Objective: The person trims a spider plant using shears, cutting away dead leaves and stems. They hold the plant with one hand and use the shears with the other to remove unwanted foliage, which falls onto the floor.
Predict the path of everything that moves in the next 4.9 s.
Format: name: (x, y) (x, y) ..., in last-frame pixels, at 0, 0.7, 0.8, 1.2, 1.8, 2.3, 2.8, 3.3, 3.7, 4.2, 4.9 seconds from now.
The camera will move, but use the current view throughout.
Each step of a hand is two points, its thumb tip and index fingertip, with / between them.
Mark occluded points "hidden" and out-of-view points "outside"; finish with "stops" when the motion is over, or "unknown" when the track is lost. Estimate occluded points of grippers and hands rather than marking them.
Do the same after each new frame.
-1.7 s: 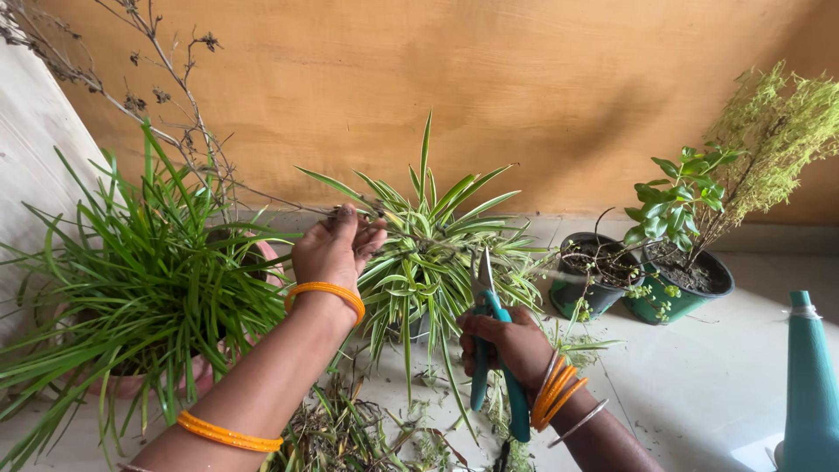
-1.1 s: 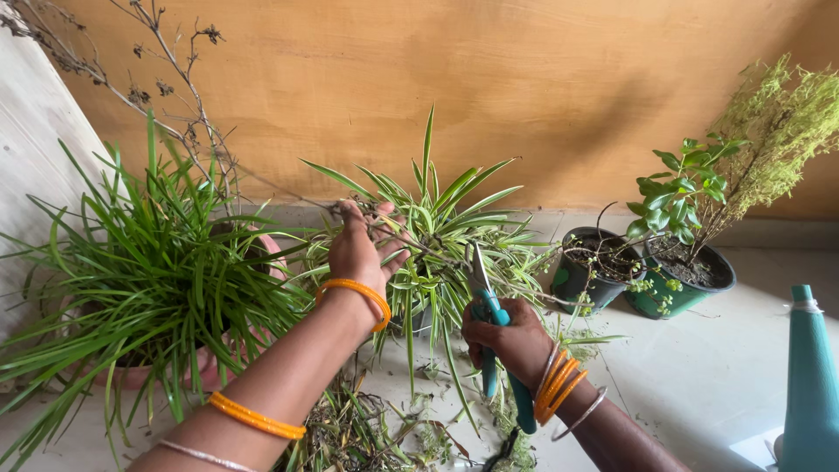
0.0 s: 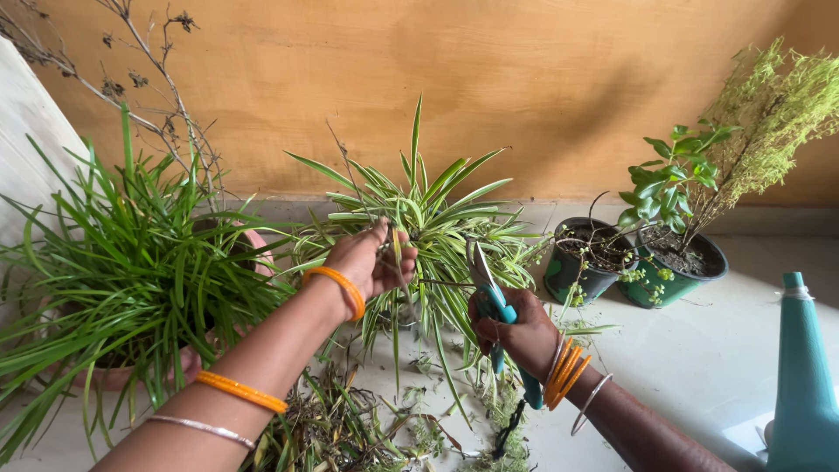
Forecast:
teal pruning shears: (497, 308) (463, 367) (465, 371) (509, 333) (504, 286) (503, 289) (514, 297) (504, 289) (505, 293) (522, 314) (494, 234)
bunch of dry stems: (391, 249) (426, 296) (424, 292) (400, 210) (434, 267) (431, 276) (431, 274) (440, 288) (439, 290) (367, 265) (414, 283)
left hand: (383, 224)/(402, 240) (434, 276)/(438, 279) (433, 274)/(439, 275) (415, 222)/(425, 206) (428, 269)/(436, 287) (430, 275)/(425, 288) (427, 273)/(429, 288) (436, 288)/(440, 303) (434, 295)/(426, 315) (372, 263)/(385, 279) (413, 255)/(426, 265)
right hand: (475, 327)/(470, 318) (453, 391)/(452, 381) (455, 394)/(453, 383) (506, 350)/(499, 324) (484, 303)/(502, 292) (487, 311)/(504, 297) (503, 317)/(519, 310) (495, 307)/(505, 287) (499, 308)/(502, 289) (521, 328)/(519, 306) (498, 249)/(488, 229)

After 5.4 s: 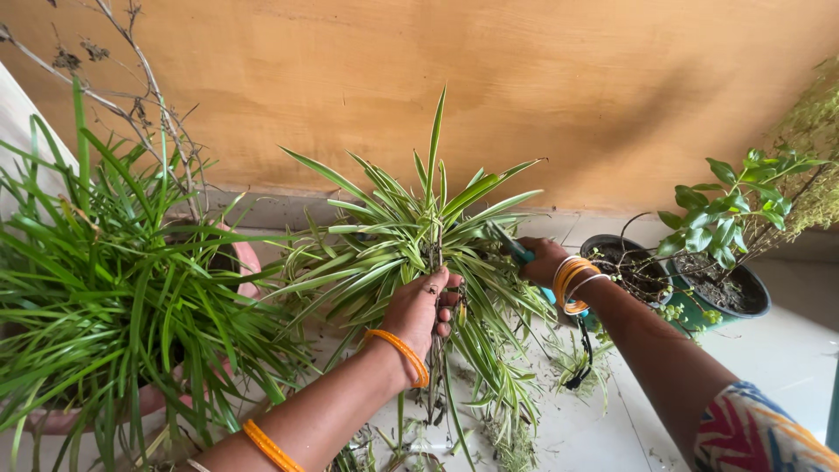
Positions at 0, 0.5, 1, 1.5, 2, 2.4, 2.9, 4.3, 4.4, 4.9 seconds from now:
teal pruning shears: (519, 252) (599, 228) (566, 215) (439, 278) (419, 305) (416, 302) (419, 286) (469, 256) (469, 256) (462, 264)
bunch of dry stems: (438, 302) (476, 239) (483, 259) (408, 260) (398, 277) (358, 283) (310, 280) (12, 463) (21, 458) outside
left hand: (443, 272)/(455, 284) (488, 238)/(504, 236) (488, 239)/(508, 248) (412, 241)/(432, 251) (394, 276)/(408, 279) (360, 279)/(376, 270) (322, 283)/(337, 282) (28, 454)/(36, 447) (28, 457)/(33, 445) outside
right hand: (522, 273)/(513, 246) (580, 262)/(548, 218) (545, 248)/(516, 210) (431, 292)/(442, 270) (428, 322)/(435, 303) (425, 325)/(429, 296) (429, 308)/(437, 294) (484, 277)/(477, 268) (483, 278)/(477, 268) (471, 282)/(463, 268)

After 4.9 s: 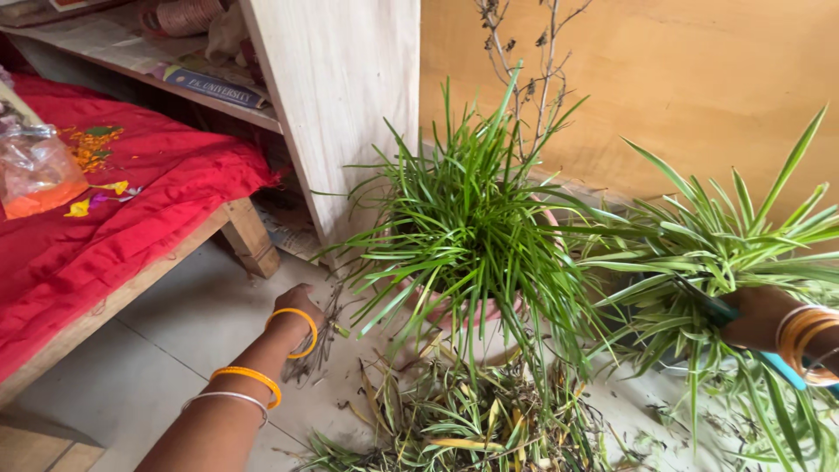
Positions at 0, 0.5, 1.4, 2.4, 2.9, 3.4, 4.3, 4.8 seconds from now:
teal pruning shears: (718, 311) (721, 322) (770, 334) (729, 333) (735, 330) (732, 326) (718, 327) (720, 331)
left hand: (314, 311)/(310, 288) (420, 218)/(413, 161) (704, 302)/(719, 302) (662, 330)/(662, 334) (652, 342)/(657, 343) (645, 344)/(648, 342) (663, 341)/(665, 337) (680, 330)/(675, 333)
right hand: (728, 333)/(716, 315) (725, 342)/(717, 323) (755, 351)/(760, 321) (725, 351)/(730, 322) (727, 341)/(727, 325) (722, 339)/(726, 323) (712, 341)/(715, 324) (716, 343)/(714, 331)

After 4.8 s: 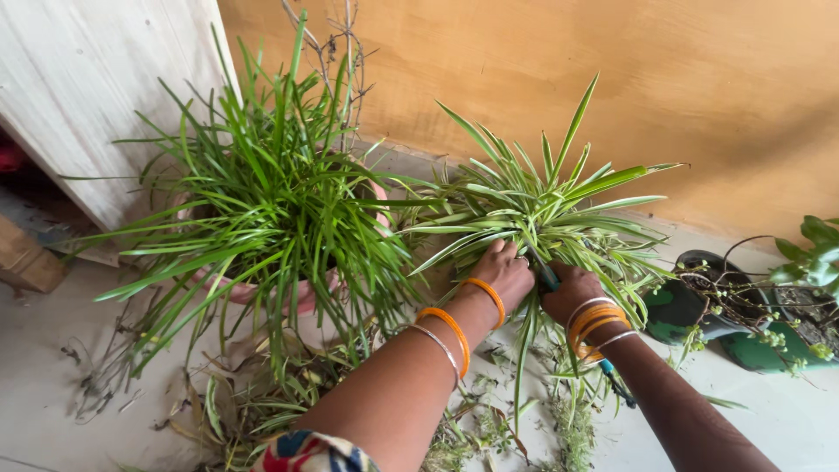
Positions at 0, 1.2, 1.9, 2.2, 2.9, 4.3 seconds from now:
teal pruning shears: (547, 277) (545, 331) (554, 335) (555, 333) (590, 314) (556, 322)
potted spider plant: (531, 229) (521, 264) (521, 266) (520, 259) (534, 276) (550, 278)
left hand: (514, 282)/(511, 284) (497, 282)/(488, 284) (454, 256)/(454, 254) (446, 278)/(456, 250) (494, 340)/(495, 293) (482, 322)/(498, 318)
right hand: (543, 288)/(543, 277) (542, 343)/(547, 320) (550, 346)/(553, 319) (549, 341)/(556, 316) (585, 321)/(583, 295) (552, 335)/(549, 290)

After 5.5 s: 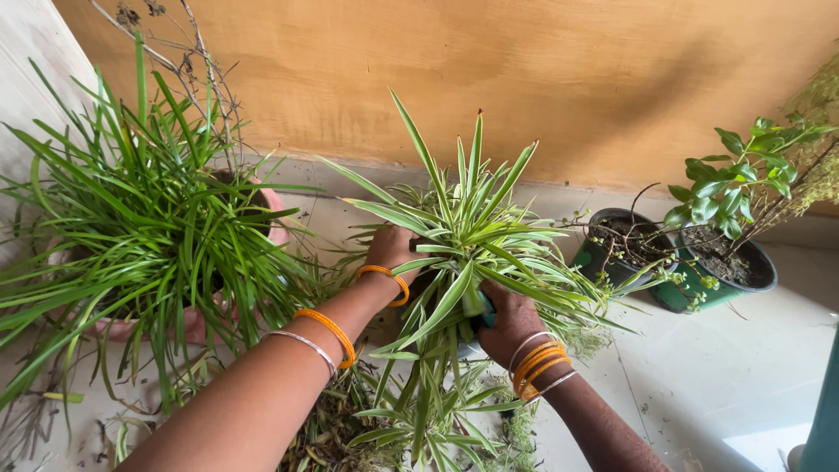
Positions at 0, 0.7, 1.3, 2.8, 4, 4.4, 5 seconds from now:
teal pruning shears: (485, 311) (535, 364) (494, 339) (483, 346) (489, 312) stops
left hand: (429, 251)/(426, 238) (424, 237)/(409, 237) (426, 245)/(419, 257) (307, 371)/(300, 360) (356, 254)/(352, 246) (387, 339)/(396, 333) (389, 329)/(386, 340)
right hand: (485, 328)/(481, 279) (478, 312)/(475, 291) (452, 302)/(461, 290) (436, 301)/(444, 288) (473, 309)/(469, 299) (476, 309)/(472, 302) (479, 305)/(473, 298)

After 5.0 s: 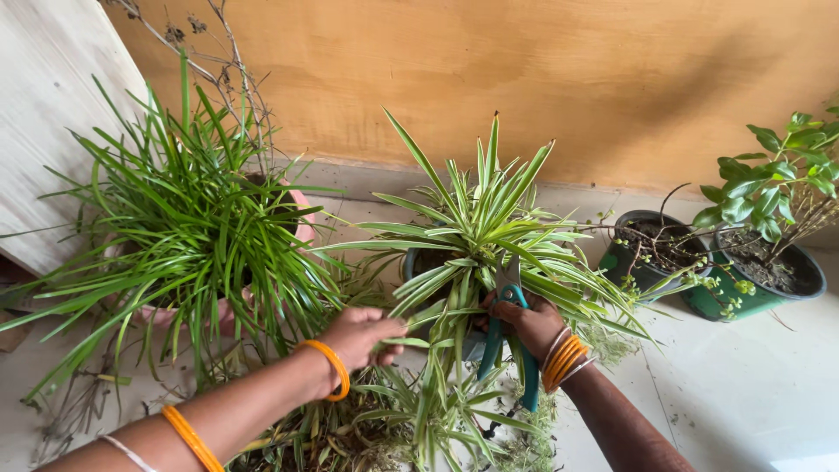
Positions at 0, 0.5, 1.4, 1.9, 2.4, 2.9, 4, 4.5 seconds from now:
teal pruning shears: (509, 311) (452, 353) (468, 323) (532, 314) (509, 320) (516, 314) (541, 398) (533, 353)
left hand: (405, 326)/(401, 337) (400, 280)/(393, 292) (374, 315)/(363, 316) (428, 293)/(421, 275) (462, 360)/(447, 354) (428, 326)/(419, 329) (479, 319)/(479, 289) (472, 296)/(475, 272)
right hand: (494, 306)/(489, 299) (435, 353)/(432, 364) (440, 328)/(450, 332) (511, 327)/(517, 316) (495, 332)/(505, 309) (494, 330)/(504, 305) (532, 415)/(499, 369) (505, 356)/(511, 359)

